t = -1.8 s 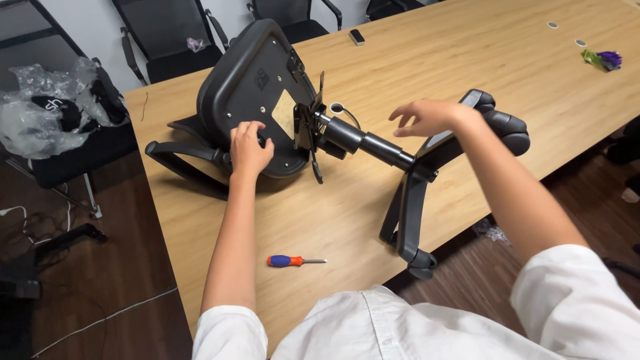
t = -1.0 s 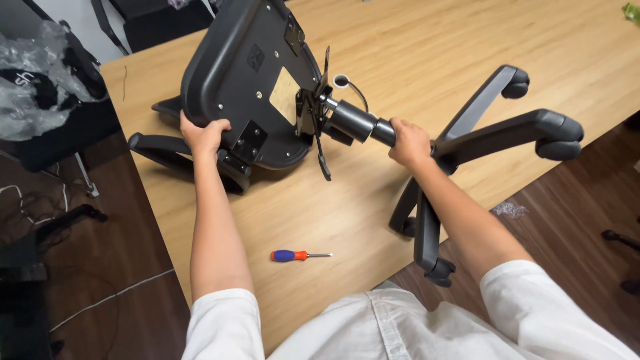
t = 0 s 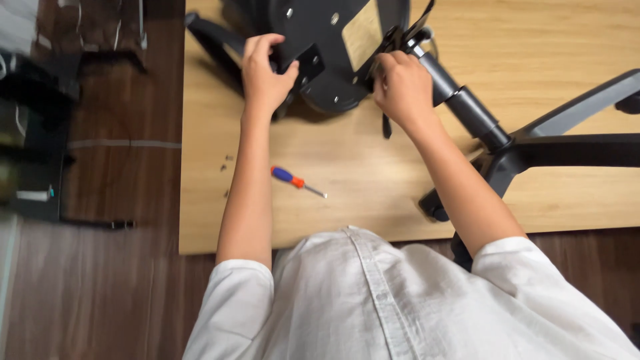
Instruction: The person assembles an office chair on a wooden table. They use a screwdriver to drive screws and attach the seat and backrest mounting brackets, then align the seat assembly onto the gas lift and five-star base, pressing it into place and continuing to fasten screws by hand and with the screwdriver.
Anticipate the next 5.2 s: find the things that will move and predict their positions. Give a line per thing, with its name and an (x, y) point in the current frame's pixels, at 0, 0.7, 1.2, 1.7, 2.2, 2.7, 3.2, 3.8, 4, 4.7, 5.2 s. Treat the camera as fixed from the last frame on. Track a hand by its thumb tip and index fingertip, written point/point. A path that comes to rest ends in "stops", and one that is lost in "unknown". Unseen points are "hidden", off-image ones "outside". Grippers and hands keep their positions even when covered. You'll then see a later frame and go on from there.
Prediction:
black office chair seat with backrest and armrests: (325, 30) (315, 44) (315, 44) (315, 44) (315, 44) (315, 44) (315, 44) outside outside (311, 0) outside
five-star chair base with gas lift and mounting plate: (500, 146) (477, 122) stops
blue and orange screwdriver: (297, 182) (273, 180) (268, 172) (264, 165) (274, 156) (298, 139) stops
small black screw: hidden (223, 169) (223, 169) (228, 162) hidden hidden hidden outside outside outside outside
left hand: (292, 60)/(275, 33) (199, 185)/(196, 180) (218, 179)/(206, 172) (224, 164)/(219, 162) (239, 144)/(239, 142) (296, 88)/(303, 86) outside outside outside outside outside
right hand: (382, 76)/(381, 58) (241, 171)/(243, 165) (234, 169)/(235, 166) (262, 175)/(264, 159) (275, 163)/(273, 153) (295, 94)/(297, 81) (408, 19)/(414, 11) outside outside outside outside

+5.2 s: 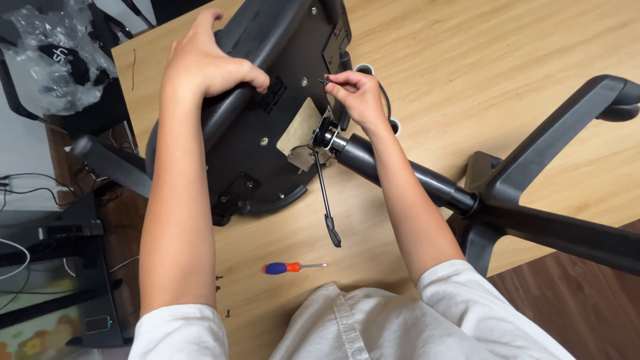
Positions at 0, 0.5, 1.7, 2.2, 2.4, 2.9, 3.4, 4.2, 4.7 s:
black office chair seat with backrest and armrests: (262, 112) (267, 113) (273, 117) (276, 124) (277, 126) (276, 134) (280, 125) (251, 127) (252, 133)
blue and orange screwdriver: (293, 267) (293, 267) (293, 267) (293, 267) (293, 267) (293, 267) (293, 267) (286, 252) (290, 248)
left hand: (258, 84)/(214, 13) (285, 94)/(241, 45) (296, 99)/(254, 50) (309, 114)/(248, 37) (309, 117)/(247, 35) (308, 109)/(255, 53) (304, 95)/(283, 93) (309, 123)/(264, 85) (299, 143)/(226, 76)
right hand: (328, 86)/(327, 77) (325, 85)/(326, 79) (325, 88)/(324, 81) (317, 95)/(323, 75) (317, 95)/(324, 74) (317, 91)/(325, 66) (319, 116)/(320, 111) (292, 266)/(292, 253) (299, 254)/(299, 244)

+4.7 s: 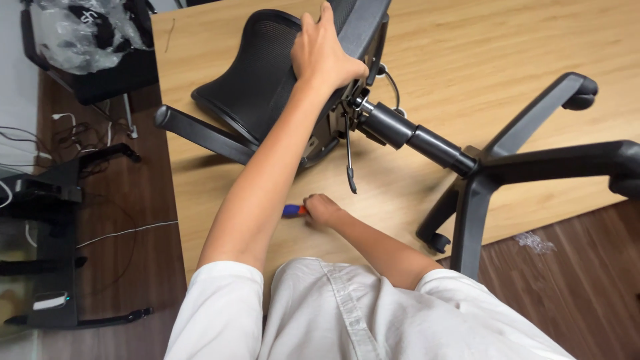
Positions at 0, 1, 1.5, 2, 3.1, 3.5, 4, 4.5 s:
black office chair seat with backrest and armrests: (300, 85) (317, 94) (308, 83) (306, 50) (312, 34) (332, 21) (339, 22) (342, 27)
blue and orange screwdriver: (301, 211) (400, 111) (410, 41) (401, 25) (395, 27) (392, 24) (391, 27) (390, 31)
small black screw: hidden (385, 37) (385, 37) (377, 29) (361, 33) (358, 31) hidden hidden
left hand: (361, 75)/(321, 2) (318, 84)/(287, 27) (308, 73)/(269, 20) (297, 64)/(256, 18) outside outside outside outside
right hand: (309, 219)/(309, 210) (389, 128)/(387, 123) (391, 40)/(393, 30) (380, 34)/(379, 27) (365, 38)/(365, 30) stops

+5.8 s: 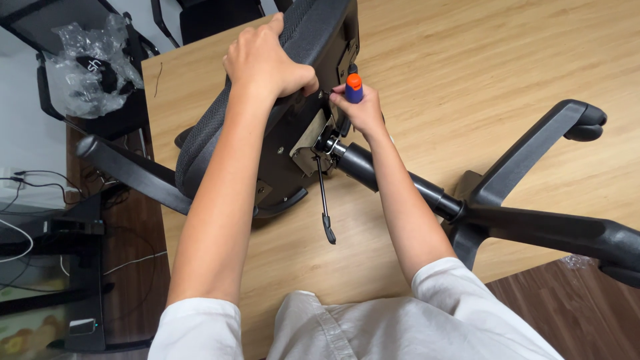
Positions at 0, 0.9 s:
blue and orange screwdriver: (354, 96) (342, 113)
right hand: (331, 96)/(336, 89) (325, 104)/(331, 103)

